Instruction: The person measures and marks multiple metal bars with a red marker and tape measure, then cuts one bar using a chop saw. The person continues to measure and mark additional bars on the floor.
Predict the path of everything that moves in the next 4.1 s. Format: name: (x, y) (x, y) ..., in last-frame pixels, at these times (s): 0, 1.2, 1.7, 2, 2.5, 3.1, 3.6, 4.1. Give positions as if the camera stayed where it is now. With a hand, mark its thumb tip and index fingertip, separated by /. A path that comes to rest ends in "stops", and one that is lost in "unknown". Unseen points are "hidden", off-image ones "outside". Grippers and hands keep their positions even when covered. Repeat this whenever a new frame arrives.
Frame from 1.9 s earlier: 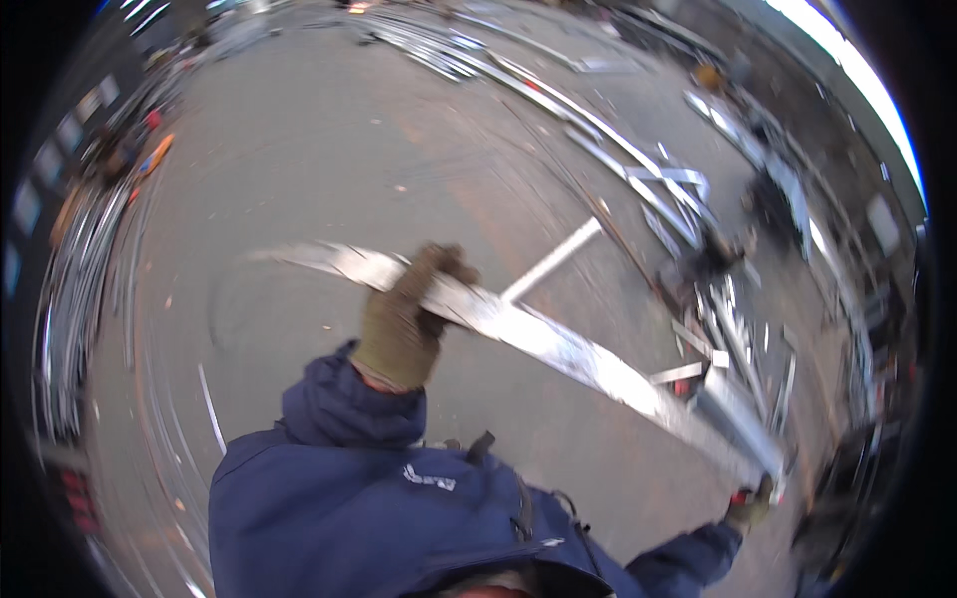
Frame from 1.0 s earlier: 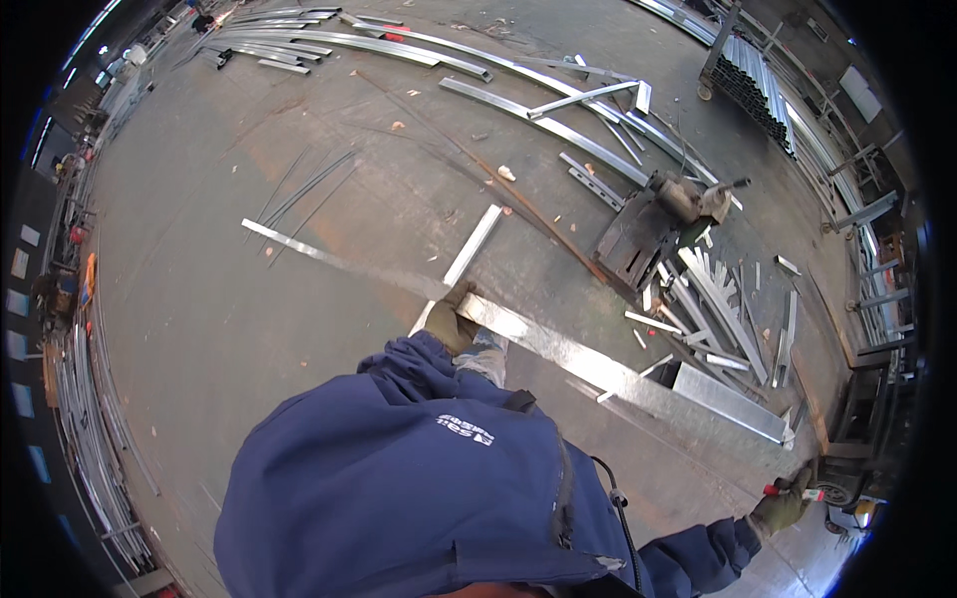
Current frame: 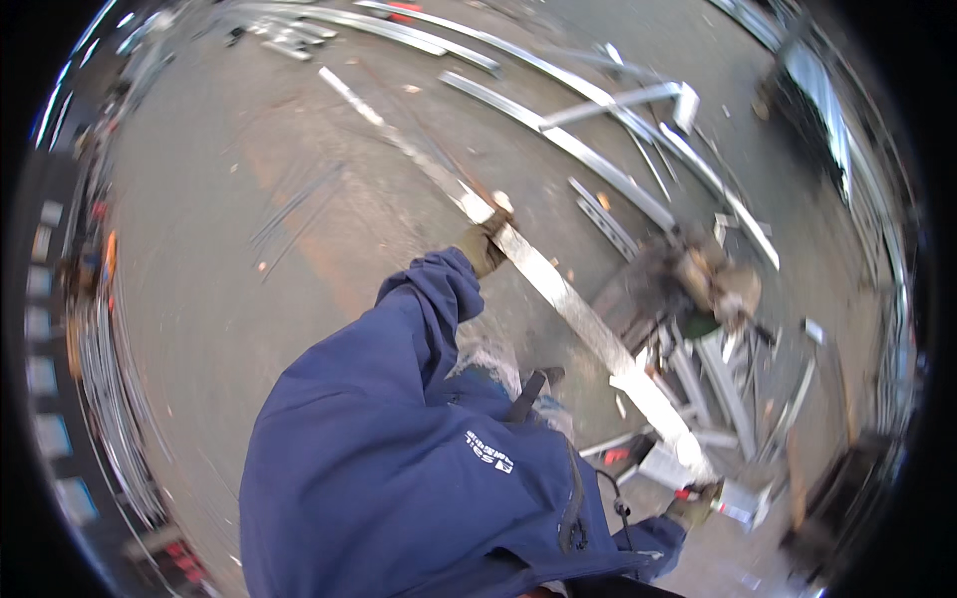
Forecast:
long flat galvanized metal strip: (516, 247) (552, 253) (545, 238) (596, 264) stops
red and white marker pen: (700, 499) (648, 369) (751, 433) (765, 406) (786, 356) (698, 415) (647, 424) (600, 437)
chop saw pivoting head with green disc and handle: (718, 286) (718, 286) (700, 272) (700, 273) (701, 274) (689, 288) (669, 297) (653, 306)
small red marker cap: (682, 493) (634, 383) hidden hidden hidden hidden hidden hidden
left hand: (490, 216)/(499, 219) (511, 205)/(515, 208) (532, 207)/(523, 205) (670, 211)/(673, 203) (722, 303)/(721, 285) (721, 338)/(722, 316) (614, 272)/(618, 256) (597, 278)/(586, 263)
right hand: (714, 475)/(720, 469) (643, 358)/(646, 357) (759, 426)/(770, 422) unknown

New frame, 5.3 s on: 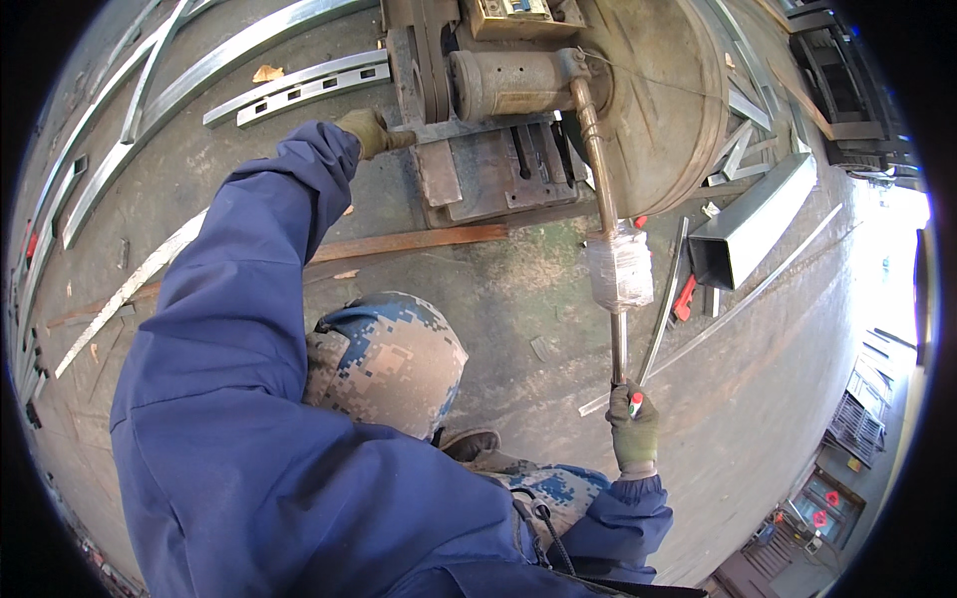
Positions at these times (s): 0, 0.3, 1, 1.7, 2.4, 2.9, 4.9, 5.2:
long flat galvanized metal strip: (401, 138) (405, 138) (399, 138) (402, 132) (407, 135) (411, 133) (330, 173) (330, 173)
red and white marker pen: (636, 404) (626, 396) (608, 391) (596, 385) (596, 386) (595, 382) (860, 461) (879, 463)
chop saw pivoting head with green disc and handle: (606, 97) (599, 97) (584, 105) (563, 95) (558, 90) (563, 85) (669, 0) (685, 16)
left hand: (412, 141)/(375, 134) (412, 142)/(374, 133) (404, 138)/(368, 143) (391, 137)/(365, 135) (400, 139)/(371, 142) (397, 137)/(371, 141) outside outside
right hand: (615, 390)/(614, 385) (606, 384)/(605, 381) (591, 379)/(588, 377) (580, 377)/(577, 378) (579, 377)/(575, 376) (577, 374)/(576, 374) (847, 406)/(849, 389) (819, 440)/(821, 424)

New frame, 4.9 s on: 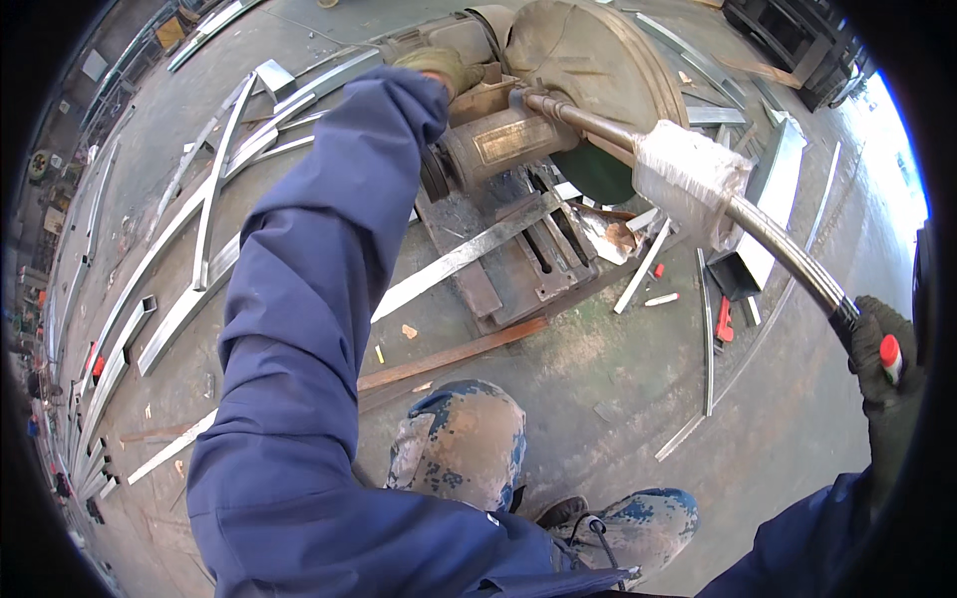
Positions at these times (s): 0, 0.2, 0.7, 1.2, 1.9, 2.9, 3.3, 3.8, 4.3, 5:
long flat galvanized metal strip: (389, 300) (389, 300) (389, 300) (377, 318) (572, 326) hidden hidden hidden hidden hidden
red and white marker pen: (891, 357) (908, 343) hidden hidden hidden hidden hidden hidden hidden hidden
chop saw pivoting head with green disc and handle: (568, 108) (581, 115) (573, 106) (560, 86) hidden hidden hidden hidden hidden hidden
left hand: (466, 75)/(442, 67) (482, 77)/(459, 71) (456, 27)/(428, 33) (371, 338)/(361, 318) (401, 433)/(391, 405) unknown
right hand: (848, 323)/(851, 308) (832, 367)/(835, 354) (675, 484)/(675, 476) (564, 521)/(561, 519) unknown

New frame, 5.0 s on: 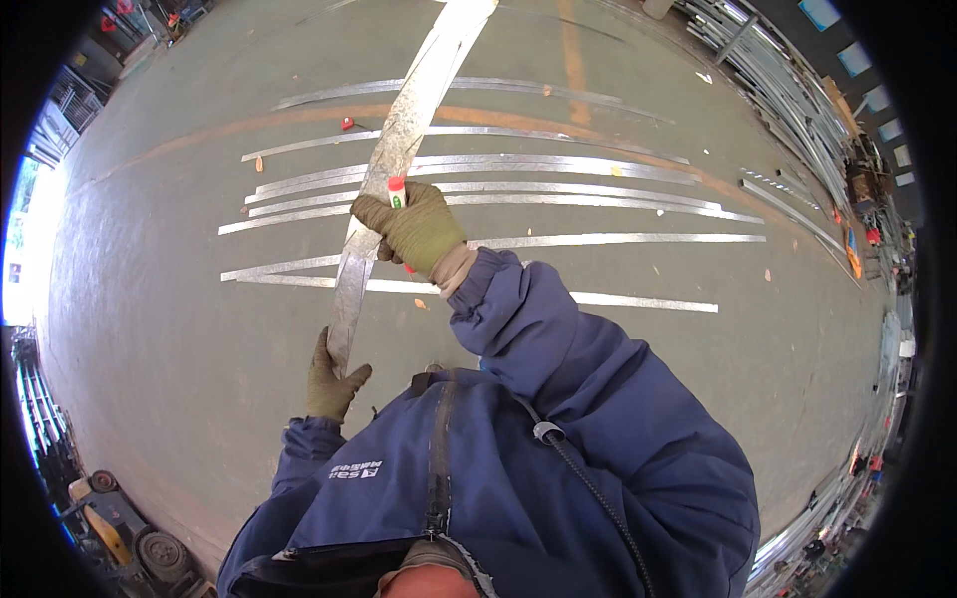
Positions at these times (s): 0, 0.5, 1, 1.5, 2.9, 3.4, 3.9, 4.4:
long flat galvanized metal strip: (389, 164) (495, 81) (515, 35) (479, 19) (485, 139) stops
red and white marker pen: (399, 203) (542, 39) (606, 52) (590, 66) (574, 175) (585, 179) (598, 192) (522, 164)
small red marker cap: (411, 269) (526, 75) (594, 69) (578, 78) (565, 183) (577, 185) (596, 196) (518, 174)
left hand: (363, 368)/(324, 330) (382, 258)/(354, 219) (401, 190)/(401, 163) (371, 89)/(380, 83) (457, 165)/(458, 150) (452, 163)/(452, 142) (455, 162)/(454, 141) (478, 169)/(472, 165)
right hand: (356, 203)/(368, 217) (502, 27)/(501, 45) (592, 35)/(585, 43) (586, 53)/(579, 58) (571, 162)/(570, 166) (585, 164)/(583, 169) (594, 174)/(592, 179) (516, 151)/(509, 160)

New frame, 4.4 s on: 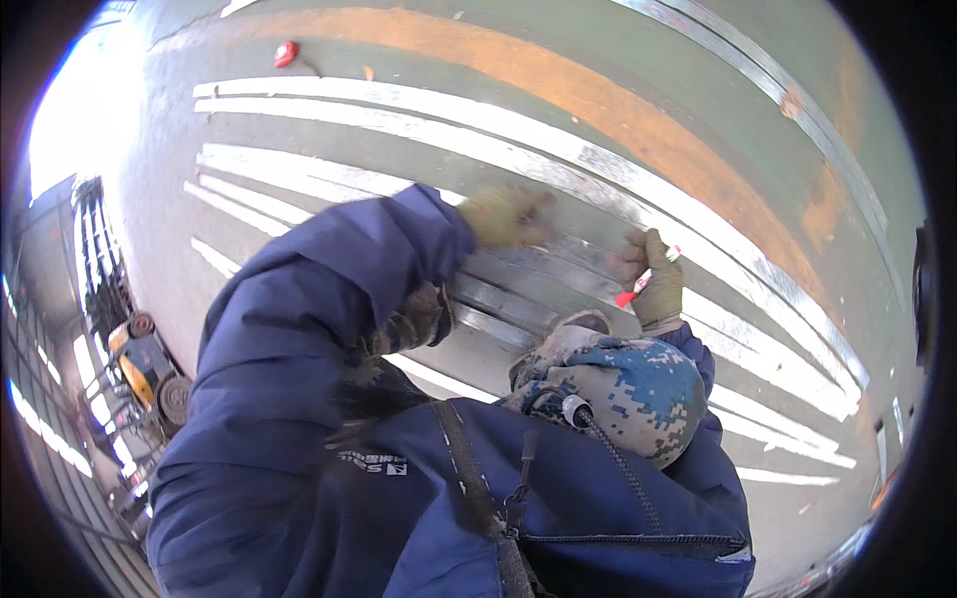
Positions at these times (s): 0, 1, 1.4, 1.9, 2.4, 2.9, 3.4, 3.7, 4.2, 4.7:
red and white marker pen: (650, 274) (773, 179) (844, 211) (667, 260) (661, 245) (644, 234) (640, 238) (654, 236) (655, 240) (659, 244)
small red marker cap: (625, 299) (712, 175) (524, 140) (553, 195) (557, 188) stops
left hand: (546, 237)/(546, 202) (729, 216)/(685, 206) (536, 161)/(519, 143) (552, 202)/(562, 179) (549, 191)/(566, 174) stops
right hand: (659, 231)/(634, 236) (762, 130)/(725, 158) (858, 187)/(825, 168) (656, 243)/(659, 236) (650, 230)/(654, 223) (630, 221)/(640, 211) (630, 223)/(635, 215) (641, 222)/(647, 214) (642, 225)/(648, 218) (650, 228)/(655, 224)

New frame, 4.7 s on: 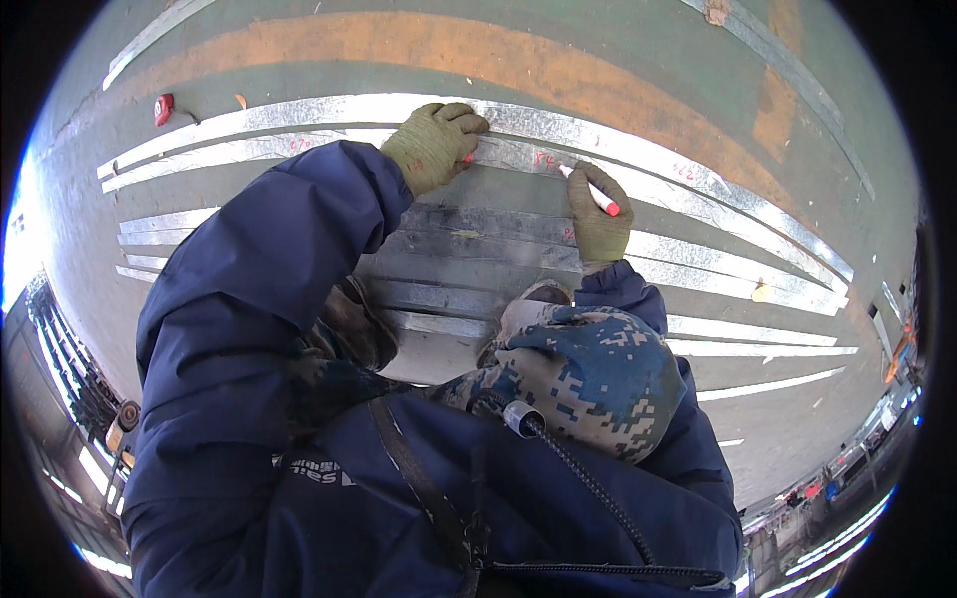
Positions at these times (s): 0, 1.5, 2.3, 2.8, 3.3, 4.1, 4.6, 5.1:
red and white marker pen: (591, 190) (606, 191) (638, 191) (649, 186) (661, 178) (669, 9) outside (662, 194)
small red marker cap: (468, 158) (465, 159) (465, 158) (465, 159) (487, 113) (463, 73) (428, 22) (655, 232)
left hand: (458, 167)/(474, 143) (457, 163)/(471, 141) (458, 164)/(474, 137) (457, 163)/(469, 141) (502, 133)/(494, 112) (532, 13)/(503, 75) (410, 60)/(401, 6) (334, 156)/(348, 77)
right hand: (576, 175)/(581, 169) (589, 177)/(593, 171) (625, 171)/(625, 170) (637, 165)/(640, 165) (650, 155)/(640, 155) outside outside (637, 171)/(641, 182)

